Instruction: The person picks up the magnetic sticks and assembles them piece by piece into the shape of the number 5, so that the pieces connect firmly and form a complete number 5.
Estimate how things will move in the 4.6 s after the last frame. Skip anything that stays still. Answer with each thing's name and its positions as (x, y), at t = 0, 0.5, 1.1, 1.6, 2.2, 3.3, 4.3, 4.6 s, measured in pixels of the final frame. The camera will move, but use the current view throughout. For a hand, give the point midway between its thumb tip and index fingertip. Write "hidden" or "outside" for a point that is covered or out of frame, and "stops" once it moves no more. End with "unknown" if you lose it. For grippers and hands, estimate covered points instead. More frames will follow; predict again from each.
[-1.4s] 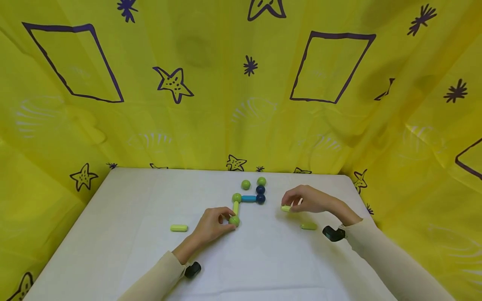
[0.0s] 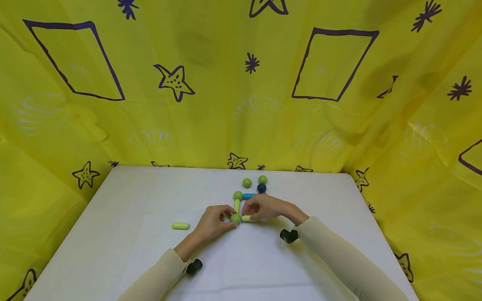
green magnetic ball: (262, 180) (262, 180) (262, 180) (262, 180) (262, 180) (262, 179) (270, 179) (275, 182)
right hand: (250, 219) (250, 219) (257, 214) (264, 202) (269, 182) (267, 180) (273, 180) (279, 183)

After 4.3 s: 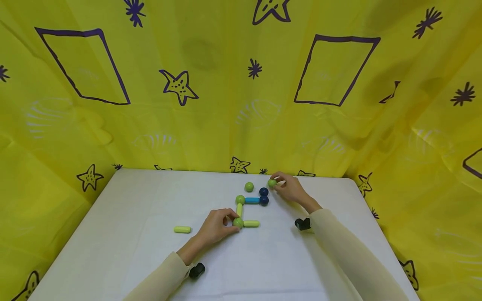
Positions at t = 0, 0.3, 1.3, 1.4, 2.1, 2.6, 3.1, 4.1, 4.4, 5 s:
green magnetic ball: (272, 183) (277, 186) (268, 218) (268, 219) (267, 220) stops
right hand: (276, 184) (281, 187) (273, 219) (273, 220) (271, 222) (270, 223) (269, 223) (293, 220) (304, 222) (312, 230)

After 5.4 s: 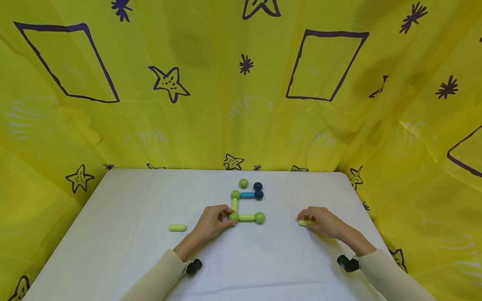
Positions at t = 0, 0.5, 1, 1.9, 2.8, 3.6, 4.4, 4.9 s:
light green magnetic stick: (306, 222) (305, 222) (303, 222) (276, 232) (265, 230) stops
right hand: (305, 225) (305, 225) (304, 223) (277, 232) (267, 231) (263, 230) (267, 229) (273, 210)

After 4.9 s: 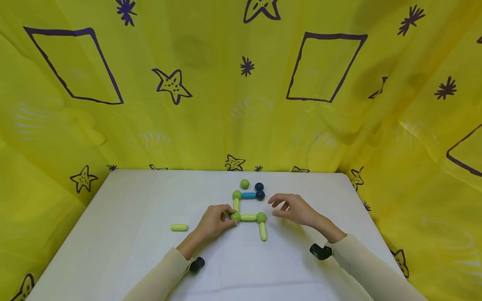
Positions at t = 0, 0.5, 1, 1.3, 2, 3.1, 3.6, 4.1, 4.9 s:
light green magnetic stick: (249, 217) (249, 217) (249, 217) (249, 217) (249, 217) (249, 211) (250, 208) stops
green magnetic ball: (261, 217) (261, 217) (261, 217) (261, 217) (261, 217) (261, 211) (262, 208) stops
light green magnetic stick: (263, 232) (263, 232) (263, 232) (263, 232) (263, 232) (263, 224) (263, 220) stops
dark blue magnetic ball: (259, 186) (259, 186) (259, 186) (259, 187) (259, 186) (276, 199) (272, 215) (268, 228) (269, 231)
green and blue magnetic stick-and-ball assembly: (236, 205) (236, 205) (236, 205) (236, 205) (236, 205) (237, 199) (238, 196) stops
left hand: (241, 219) (240, 218) (240, 218) (240, 218) (240, 219) (242, 212) (242, 209) stops
right hand: (274, 210) (269, 191) (263, 185) (263, 185) (264, 185) (280, 199) (276, 216) (272, 229) (270, 234)

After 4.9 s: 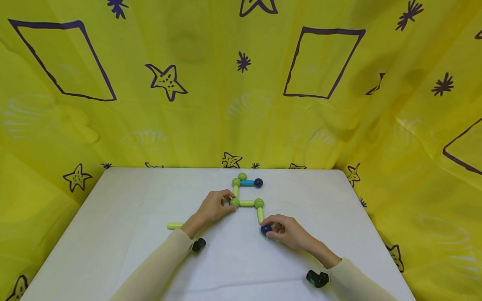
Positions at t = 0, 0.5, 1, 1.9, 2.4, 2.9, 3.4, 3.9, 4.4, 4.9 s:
left hand: (239, 204) (248, 200) (262, 208) (267, 219) (268, 218) (267, 216) (267, 216) (267, 216) (260, 211) (230, 207)

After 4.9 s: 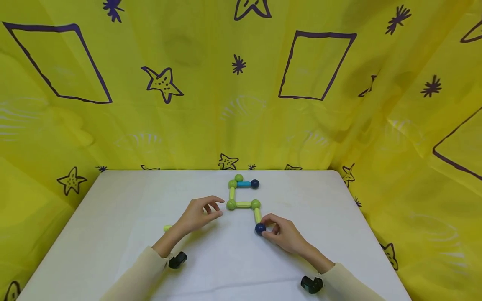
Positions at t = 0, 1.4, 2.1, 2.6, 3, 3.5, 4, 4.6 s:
light green magnetic stick: (168, 227) (173, 227) (173, 228) (190, 225) (209, 222) (230, 222) (242, 226) (247, 227)
left hand: (227, 209) (178, 229) (178, 230) (195, 227) (214, 225) (236, 224) (248, 228) (252, 229)

